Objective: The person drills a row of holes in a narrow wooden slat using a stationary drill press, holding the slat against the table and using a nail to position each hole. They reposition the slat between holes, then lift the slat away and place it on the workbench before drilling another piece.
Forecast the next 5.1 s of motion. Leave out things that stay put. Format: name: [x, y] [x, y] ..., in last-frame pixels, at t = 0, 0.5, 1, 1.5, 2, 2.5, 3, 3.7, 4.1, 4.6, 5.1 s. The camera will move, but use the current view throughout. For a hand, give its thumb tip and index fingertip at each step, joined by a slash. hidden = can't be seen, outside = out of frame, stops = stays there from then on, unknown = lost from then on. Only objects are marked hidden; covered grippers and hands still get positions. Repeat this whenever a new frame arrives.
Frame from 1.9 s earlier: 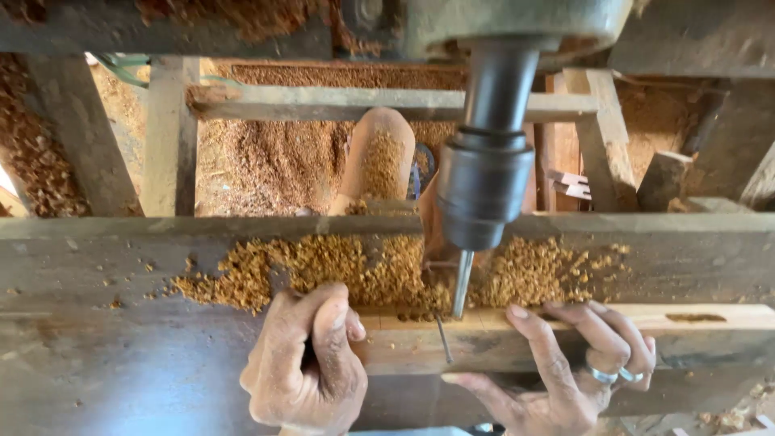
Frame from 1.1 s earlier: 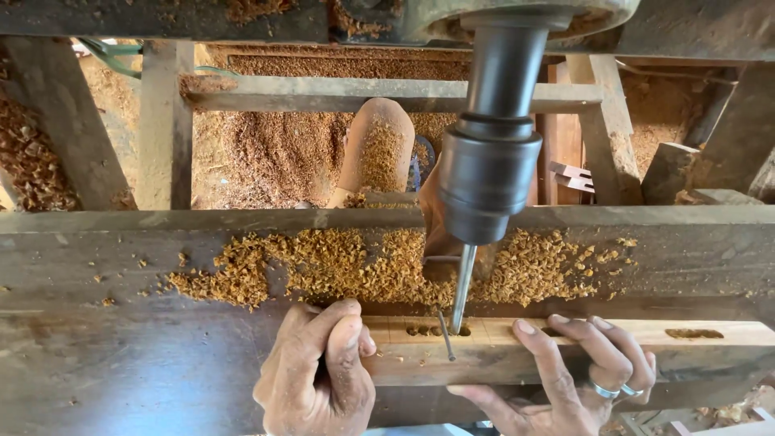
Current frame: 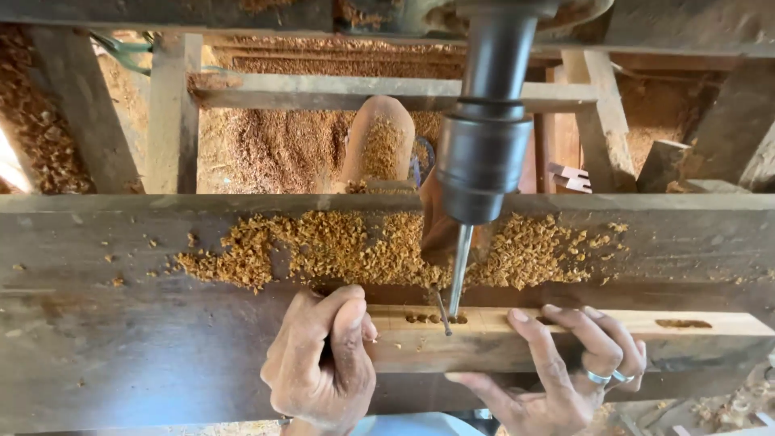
left hand: [352, 293]/[349, 288] [350, 289]/[347, 281] [346, 291]/[346, 287] [352, 284]/[349, 277] [364, 318]/[361, 307] [369, 308]/[360, 293] [367, 302]/[362, 293] [368, 299]/[362, 288] [368, 296]/[364, 288] [367, 296]/[361, 287] [360, 284]/[357, 279]
right hand: [449, 383]/[511, 320] [457, 376]/[520, 314] [456, 380]/[518, 318] [451, 373]/[519, 310] [460, 392]/[518, 332] [466, 385]/[518, 326] [464, 386]/[520, 323] [463, 383]/[521, 323] [464, 381]/[522, 320] [461, 382]/[522, 319] [457, 377]/[522, 315]

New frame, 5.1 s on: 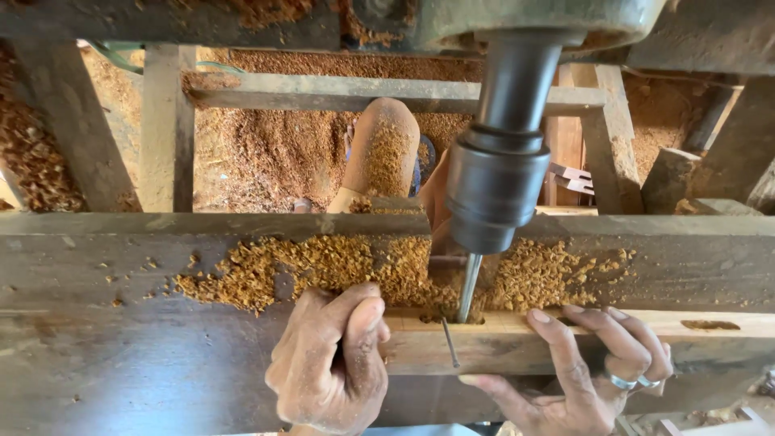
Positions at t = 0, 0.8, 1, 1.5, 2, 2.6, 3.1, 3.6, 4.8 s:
narrow wooden slat with slots: [564, 343] [580, 355] [581, 353] [579, 358] [577, 354] [577, 348] [575, 345] [581, 343] [576, 362]
left hand: [369, 288]/[366, 282] [396, 297]/[389, 287] [397, 300]/[388, 291] [400, 319]/[391, 304] [399, 316]/[390, 303] [401, 309]/[388, 297] [399, 305]/[387, 294] [393, 294]/[383, 286] [394, 320]/[388, 313]
right hand: [466, 383]/[536, 320] [479, 391]/[547, 326] [479, 391]/[549, 326] [477, 396]/[541, 338] [479, 391]/[548, 331] [479, 386]/[546, 325] [482, 386]/[547, 324] [485, 385]/[551, 320] [480, 402]/[542, 341]

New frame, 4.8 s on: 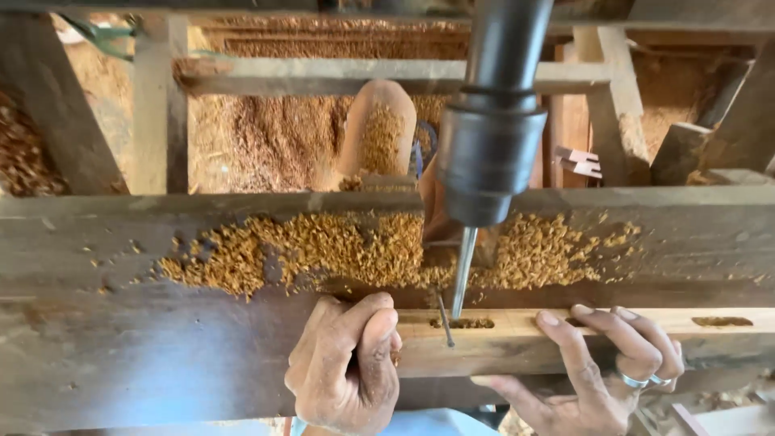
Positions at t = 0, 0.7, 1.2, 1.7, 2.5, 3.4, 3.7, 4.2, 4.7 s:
narrow wooden slat with slots: [578, 342] [580, 336] [579, 332] [585, 330] [577, 329] [584, 326] [583, 335] [593, 335] [595, 328]
left hand: [387, 301]/[380, 295] [405, 304]/[393, 292] [406, 303]/[393, 288] [409, 288]/[397, 275] [401, 294]/[387, 281] [398, 282]/[387, 271] [413, 293]/[399, 287] [401, 281]/[396, 276] [410, 279]/[398, 267]
right hand: [479, 386]/[543, 322] [489, 384]/[553, 320] [493, 381]/[558, 315] [494, 373]/[561, 307] [489, 376]/[550, 310] [491, 369]/[558, 305] [495, 371]/[561, 308] [501, 369]/[571, 303] [485, 363]/[558, 296]

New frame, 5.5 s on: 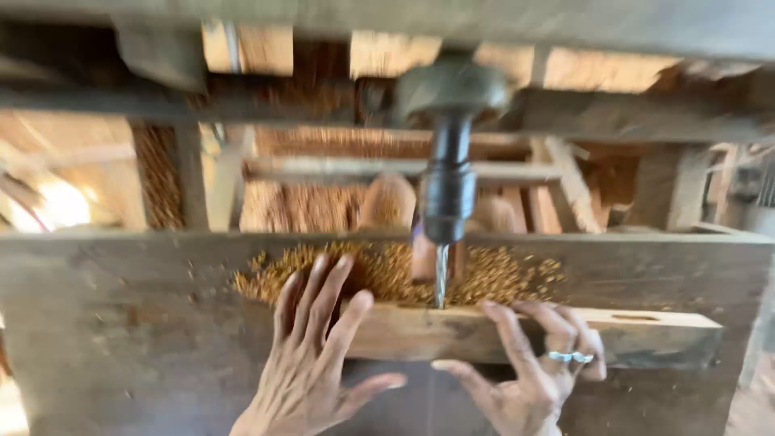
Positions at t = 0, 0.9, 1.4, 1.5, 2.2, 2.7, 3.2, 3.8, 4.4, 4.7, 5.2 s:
narrow wooden slat with slots: [521, 337] [596, 368] [404, 290] [433, 307] [562, 344] [570, 344] [540, 335] [539, 335] [539, 365] [544, 347] [549, 337]
right hand: [435, 363]/[492, 305] [579, 385]/[649, 334] [569, 389]/[623, 329] [570, 397]/[621, 331] [538, 370]/[593, 314] [562, 374]/[611, 311] [541, 359]/[598, 310] [532, 359]/[589, 310] [507, 391]/[554, 338] [502, 373]/[543, 321] [502, 363]/[539, 313]

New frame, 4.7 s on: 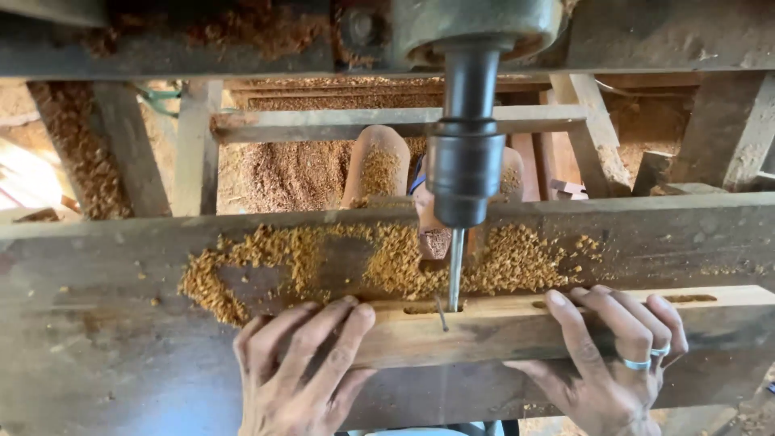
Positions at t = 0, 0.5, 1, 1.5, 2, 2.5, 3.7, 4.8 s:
narrow wooden slat with slots: [557, 327] [564, 315] [564, 313] [579, 316] [577, 311] [577, 334] outside outside
left hand: [371, 371]/[363, 312] [374, 360]/[361, 310] [384, 350]/[372, 293] [403, 354]/[394, 294] [405, 356]/[396, 293] [376, 363]/[373, 302] [369, 428]/outside unknown
right hand: [505, 355]/[556, 293] [504, 345]/[551, 284] [508, 347]/[558, 296] [526, 344]/[582, 290] [525, 344]/[572, 286] [513, 362]/[565, 305] outside unknown

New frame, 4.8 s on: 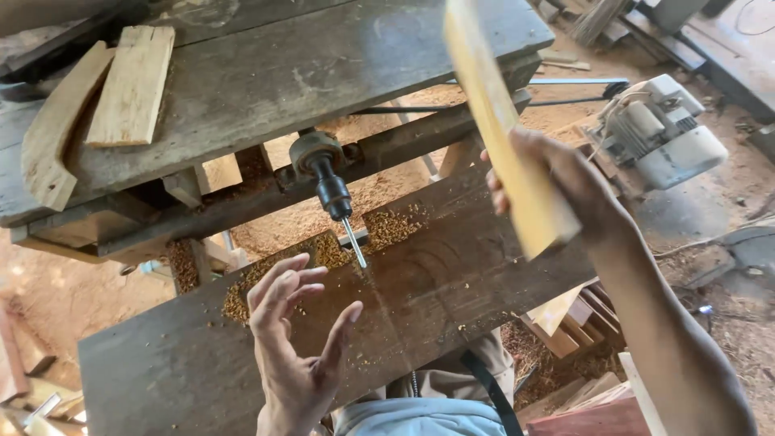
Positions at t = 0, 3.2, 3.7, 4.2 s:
plain narrow wooden slat: hidden [737, 396] [518, 165] [582, 151]
right hand: [510, 143]/[490, 159] [647, 379]/[659, 374] [544, 234]/[586, 218] [537, 291]/[515, 273]

